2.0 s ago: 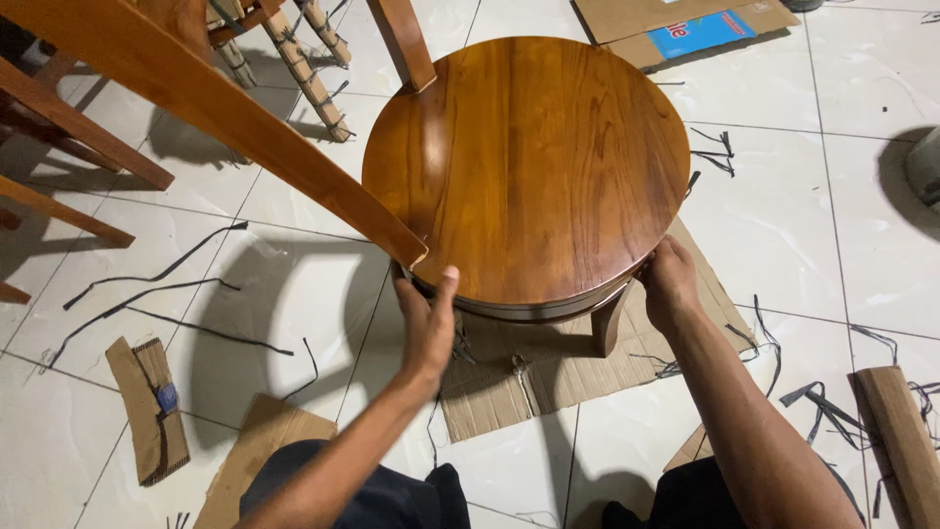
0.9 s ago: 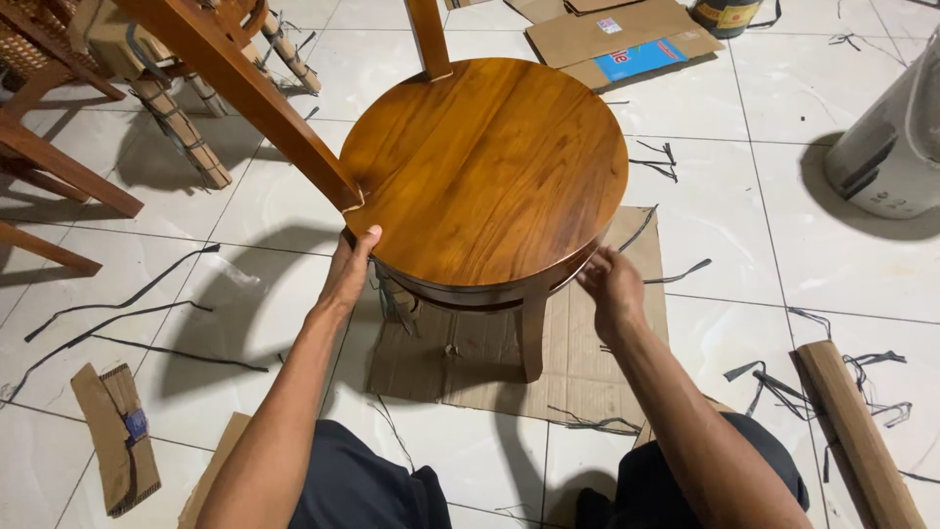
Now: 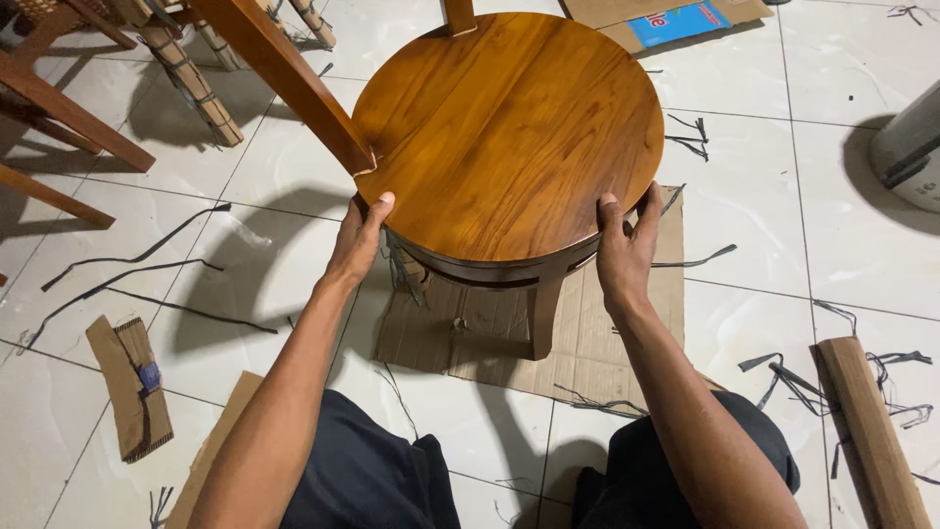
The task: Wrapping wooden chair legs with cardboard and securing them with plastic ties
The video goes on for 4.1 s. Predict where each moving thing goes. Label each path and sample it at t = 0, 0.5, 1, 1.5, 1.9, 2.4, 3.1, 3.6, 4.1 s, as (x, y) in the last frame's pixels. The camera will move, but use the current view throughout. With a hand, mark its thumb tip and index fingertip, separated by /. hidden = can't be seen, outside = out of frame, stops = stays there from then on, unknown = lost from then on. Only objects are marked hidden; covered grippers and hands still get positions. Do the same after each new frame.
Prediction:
wooden chair with round seat: (507, 144) (505, 145) (505, 144) (498, 165) (499, 186) (446, 160) stops
rolled cardboard sleeve: (868, 433) (868, 433) (868, 433) (868, 433) (868, 433) (868, 433) (868, 433) (807, 402) (864, 336)
left hand: (397, 191)/(375, 181) (395, 192)/(376, 184) (394, 193)/(374, 186) (424, 233)/(389, 204) (487, 353)/(486, 298) (433, 414)/(433, 352) (464, 397)/(463, 355) (474, 409)/(470, 365) (480, 406)/(486, 361)
right hand: (608, 198)/(654, 184) (607, 196)/(650, 182) (607, 198)/(649, 182) (549, 228)/(544, 206) (575, 233)/(574, 225) (516, 323)/(517, 301) (707, 486)/(721, 486) (835, 488)/(842, 522) (939, 419)/outside

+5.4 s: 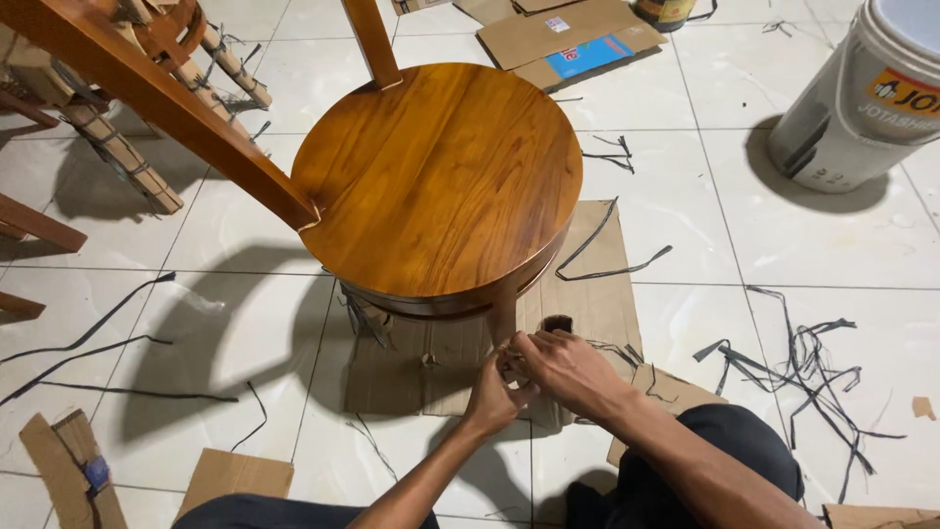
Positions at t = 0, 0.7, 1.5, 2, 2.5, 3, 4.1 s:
rolled cardboard sleeve: (540, 375) (506, 368) (507, 359) (486, 358) (475, 359) (475, 359) (500, 337)
left hand: (540, 386)/(532, 356) (495, 365)/(486, 350) (492, 354)/(484, 343) (462, 345)/(452, 330) (440, 337)/(430, 321) (483, 356)/(470, 358) (492, 316)/(490, 309)
right hand: (528, 359)/(524, 347) (550, 359)/(558, 350) (550, 342)/(556, 332) (528, 335)/(530, 305) (515, 354)/(519, 307) (497, 338)/(516, 308) (509, 332)/(509, 306)

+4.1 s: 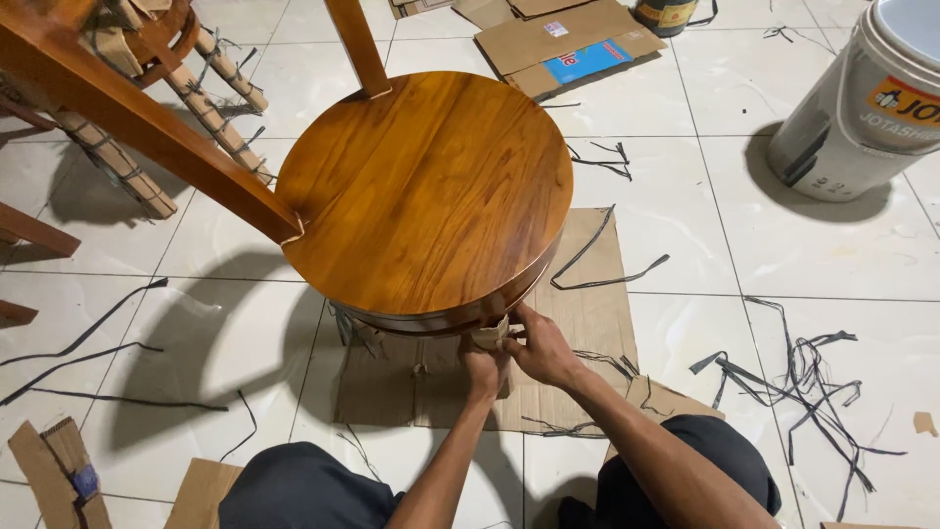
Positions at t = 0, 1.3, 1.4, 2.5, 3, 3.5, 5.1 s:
rolled cardboard sleeve: (493, 345) (487, 342) (486, 344) (492, 354) (495, 352) (492, 352) (481, 359)
left hand: (486, 324)/(484, 317) (471, 346)/(483, 343) (502, 335)/(481, 322) (505, 322)/(501, 339) (505, 336)/(499, 333) (515, 369)/(490, 356) (465, 346)/(454, 350)
right hand: (501, 343)/(502, 316) (495, 340)/(493, 305) (493, 339)/(490, 310) (491, 345)/(491, 316) (485, 343)/(494, 319) stops

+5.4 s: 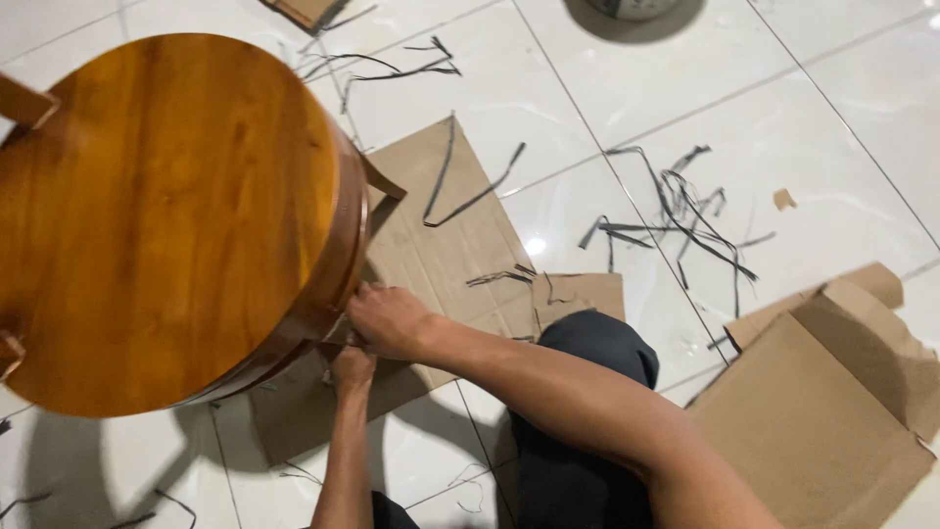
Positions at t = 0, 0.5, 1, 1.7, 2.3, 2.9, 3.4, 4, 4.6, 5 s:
rolled cardboard sleeve: (352, 335) (380, 331) (394, 312) (399, 303) (402, 307) (398, 311) (397, 313) (392, 311) (385, 320) (375, 333)
bunch of black plastic ties: (676, 217) (676, 217) (676, 217) (539, 246) (540, 257) (540, 257) (540, 257) (534, 257) (551, 263) (551, 263)
small flat cardboard pieces: (577, 298) (577, 298) (577, 298) (577, 298) (554, 320) (563, 340) (650, 373) (710, 376) stops
folded cardboard strip: hidden (615, 314) (615, 314) (615, 314) (615, 314) (585, 371) (484, 444) stops
left hand: (376, 336)/(373, 339) (369, 329)/(363, 318) (366, 315)/(353, 308) (381, 310)/(361, 298) (391, 310)/(370, 301) (384, 302)/(362, 294) stops
right hand: (364, 339)/(366, 315) (403, 268)/(400, 258) (722, 245)/(745, 206) (554, 266)/(550, 265) (569, 325)/(600, 310) (572, 360)/(586, 358) (657, 376)/(665, 382) (557, 296)/(560, 283) (577, 242)/(579, 246) (577, 229)/(571, 234)

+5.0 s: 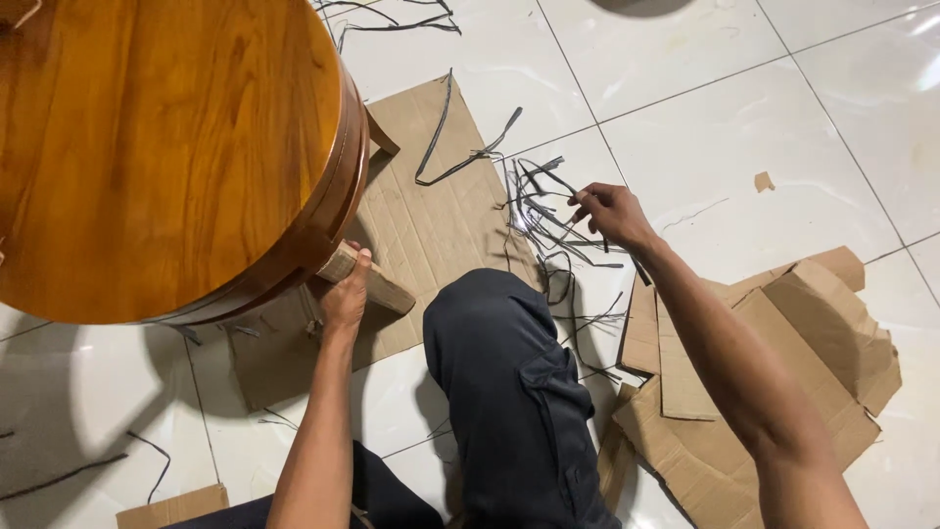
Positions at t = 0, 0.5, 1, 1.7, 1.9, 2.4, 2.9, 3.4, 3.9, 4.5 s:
rolled cardboard sleeve: (370, 282) (361, 299) (355, 310) (348, 328) (332, 346) stops
single black plastic tie: (576, 195) (516, 180) (369, 255) (369, 270) (353, 281) (349, 280) (308, 323) (328, 321) (347, 341) (352, 324)
left hand: (372, 259)/(353, 250) (377, 260)/(367, 264) (365, 273)/(364, 257) (387, 298)/(377, 282) (340, 293)/(336, 289) (339, 305)/(348, 298) (301, 348)/(320, 339) (344, 371)/(348, 358) (363, 358)/(367, 355) (337, 324)/(343, 332)
right hand: (579, 199)/(573, 204) (520, 171)/(523, 178) (368, 256)/(359, 253) (334, 307)/(334, 264) (333, 306)/(336, 264) (364, 282)/(363, 273) (368, 311)/(366, 315) (368, 319)/(353, 318) (367, 333)/(344, 337) (378, 322)/(377, 329)

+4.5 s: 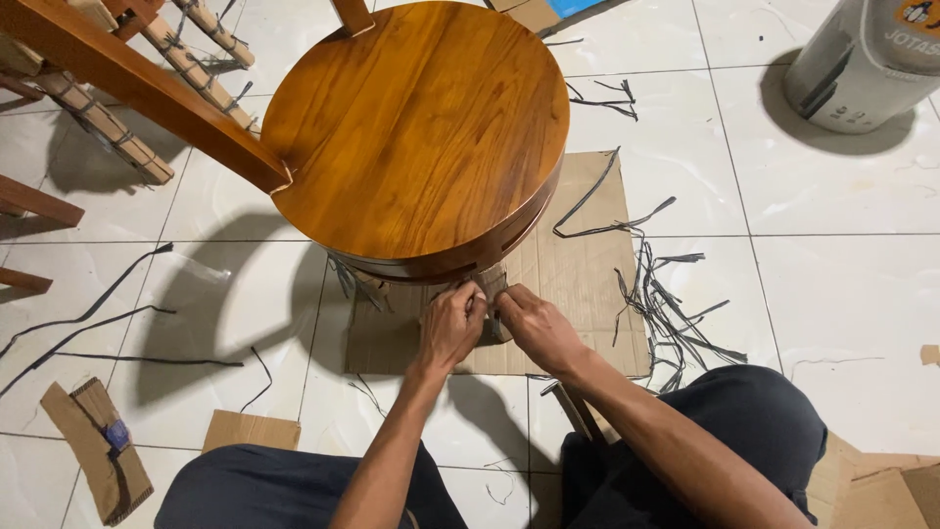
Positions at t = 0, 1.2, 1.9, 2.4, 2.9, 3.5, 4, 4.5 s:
single black plastic tie: (489, 304) (509, 280) (495, 276) (493, 278) (493, 283) (494, 292) (507, 293) (505, 288)
left hand: (481, 298)/(479, 308) (453, 287)/(455, 274) (453, 277)/(457, 270) (471, 281)/(474, 284) (487, 292)/(475, 289) (486, 288)/(485, 291) stops
right hand: (509, 310)/(507, 316) (541, 271)/(532, 278) (509, 275)/(502, 294) (508, 271)/(498, 283) (508, 277)/(500, 290) (500, 295)/(493, 302) (492, 293)/(493, 302) (496, 288)/(493, 294)

